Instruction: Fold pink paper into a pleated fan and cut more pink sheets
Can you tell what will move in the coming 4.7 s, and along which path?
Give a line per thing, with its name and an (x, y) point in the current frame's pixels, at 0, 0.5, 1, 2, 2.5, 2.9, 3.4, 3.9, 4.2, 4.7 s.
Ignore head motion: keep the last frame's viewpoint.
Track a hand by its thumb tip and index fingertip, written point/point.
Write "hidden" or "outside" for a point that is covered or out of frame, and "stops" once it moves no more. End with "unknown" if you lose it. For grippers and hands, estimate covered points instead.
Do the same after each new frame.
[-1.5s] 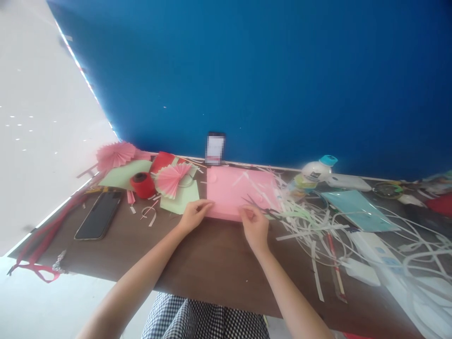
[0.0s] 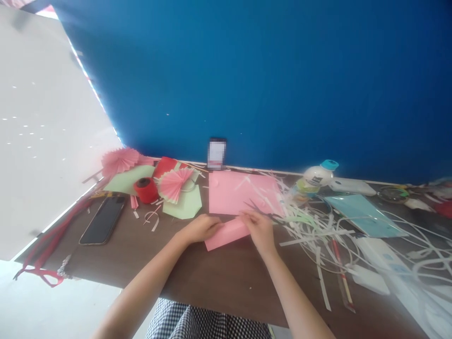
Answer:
folded pink paper strip: (227, 233) (228, 232) (229, 230) (226, 223) (232, 226) (235, 224) (227, 222) (222, 215) (222, 213) (228, 210)
left hand: (222, 224)/(217, 233) (222, 223)/(219, 232) (222, 222)/(221, 231) (220, 213)/(223, 218) (225, 218)/(227, 225) (226, 219)/(227, 227) (220, 213)/(223, 219) (214, 208)/(215, 214) (211, 207)/(212, 214) (217, 214)/(204, 189)
right hand: (240, 214)/(240, 213) (240, 214)/(242, 217) (245, 211)/(243, 209) (231, 213)/(241, 224) (245, 208)/(246, 220) (252, 207)/(247, 210) (232, 214)/(239, 226) (228, 217)/(228, 229) (227, 218)/(225, 227) (245, 215)/(237, 210)

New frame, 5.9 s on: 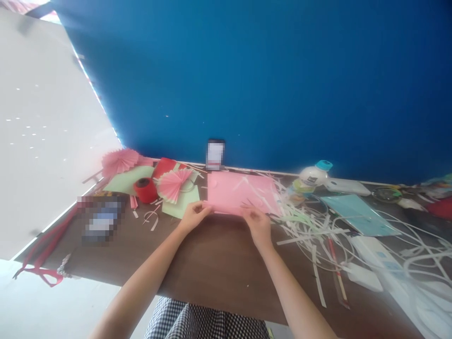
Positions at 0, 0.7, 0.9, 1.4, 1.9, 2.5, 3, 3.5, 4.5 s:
left hand: (211, 208)/(212, 210) (213, 208)/(213, 206) (215, 210)/(217, 209) (214, 206)/(213, 201) (212, 203)/(208, 194) (221, 212)/(222, 206) (206, 199)/(212, 197) (210, 204)/(213, 208) (212, 213)/(214, 209)
right hand: (242, 210)/(241, 209) (240, 213)/(237, 211) (237, 215)/(234, 211) (231, 218)/(228, 222) (223, 219)/(223, 224) (221, 218)/(222, 222) (231, 216)/(231, 212) (240, 211)/(242, 203) (239, 215)/(238, 212)

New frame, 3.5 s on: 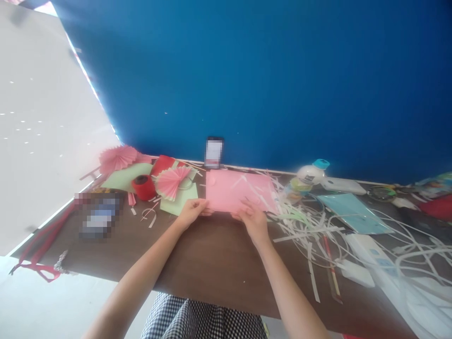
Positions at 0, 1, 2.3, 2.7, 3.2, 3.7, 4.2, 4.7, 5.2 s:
folded pink paper strip: (225, 206) (224, 209) (224, 209) (223, 206) (222, 208) (222, 209) (220, 212) (217, 214) (213, 213)
left hand: (208, 201)/(211, 205) (210, 210)/(212, 206) (212, 206)/(213, 207) (211, 203)/(210, 204) (211, 202)/(208, 200) (215, 208)/(212, 206) (216, 208)/(212, 200) (214, 206)/(215, 201) (213, 205)/(214, 202)
right hand: (238, 208)/(240, 200) (237, 212)/(235, 209) (237, 210)/(235, 208) (236, 209)/(237, 206) (234, 209)/(234, 207) (231, 212)/(229, 208) (226, 214)/(223, 213) (222, 217)/(216, 218) (217, 221)/(212, 219)

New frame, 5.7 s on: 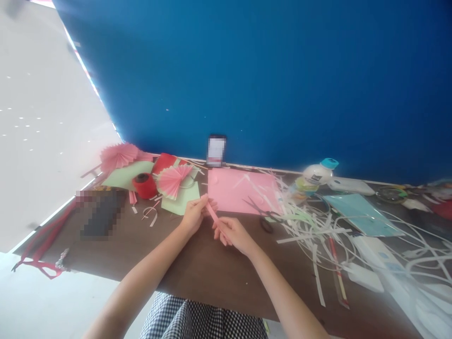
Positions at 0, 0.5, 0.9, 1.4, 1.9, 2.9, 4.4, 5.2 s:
folded pink paper strip: (214, 216) (215, 210) (215, 210) (217, 210) (219, 208) (214, 220) (225, 211) (224, 213)
left hand: (209, 196)/(214, 199) (212, 201)/(216, 200) (213, 202)/(216, 200) (206, 196)/(211, 195) (212, 199)/(217, 201) (220, 209)/(225, 213) (214, 208)/(211, 203) (212, 210)/(210, 201)
right hand: (217, 220)/(216, 230) (221, 217)/(221, 227) (225, 214)/(222, 222) (227, 214)/(225, 223) (231, 213)/(229, 211) (231, 213)/(231, 211) (237, 213)/(237, 210) (236, 215)/(234, 211)

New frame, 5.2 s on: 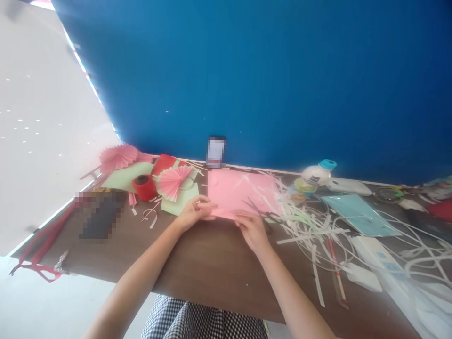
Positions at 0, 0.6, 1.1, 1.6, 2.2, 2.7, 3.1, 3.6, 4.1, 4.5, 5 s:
folded pink paper strip: (224, 214) (223, 216) (221, 210) (217, 214) (216, 213) (214, 215) (214, 215) (216, 214) (216, 213) (217, 212) (217, 209)
left hand: (212, 211)/(209, 202) (216, 216)/(213, 203) (214, 205)/(217, 201) (214, 204)/(215, 204) (212, 202)/(213, 202) (206, 196)/(216, 203) (209, 198)/(217, 204) (214, 205)/(218, 204) (213, 203)/(218, 204) (203, 195)/(209, 196) (199, 192)/(204, 193)
right hand: (235, 216)/(234, 212) (234, 217)/(233, 215) (234, 216)/(235, 216) (227, 224)/(223, 224) (226, 219)/(221, 213) (218, 221)/(221, 226) (218, 222)/(221, 228) (220, 222)/(224, 229) (221, 218)/(223, 230) (223, 218)/(222, 225) (227, 214)/(225, 220)

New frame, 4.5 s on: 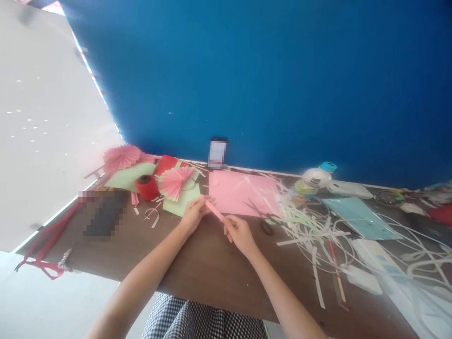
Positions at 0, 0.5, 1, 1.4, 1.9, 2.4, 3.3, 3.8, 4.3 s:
folded pink paper strip: (218, 213) (218, 209) (218, 208) (217, 211) (221, 210) (211, 229) (219, 222) (216, 221) (215, 220)
left hand: (204, 195)/(210, 197) (200, 193)/(205, 194) (209, 201)/(209, 196) (212, 202)/(211, 200) (213, 205)/(215, 203) (216, 207)/(218, 204) (212, 223)/(213, 228) (206, 221)/(207, 225) (205, 220)/(205, 224)
right hand: (224, 218)/(222, 226) (228, 215)/(226, 221) (229, 215)/(227, 220) (229, 217)/(227, 217) (233, 215)/(232, 216) (233, 216)/(227, 211) (228, 225)/(225, 229) (228, 223)/(225, 229) (223, 220)/(225, 225)

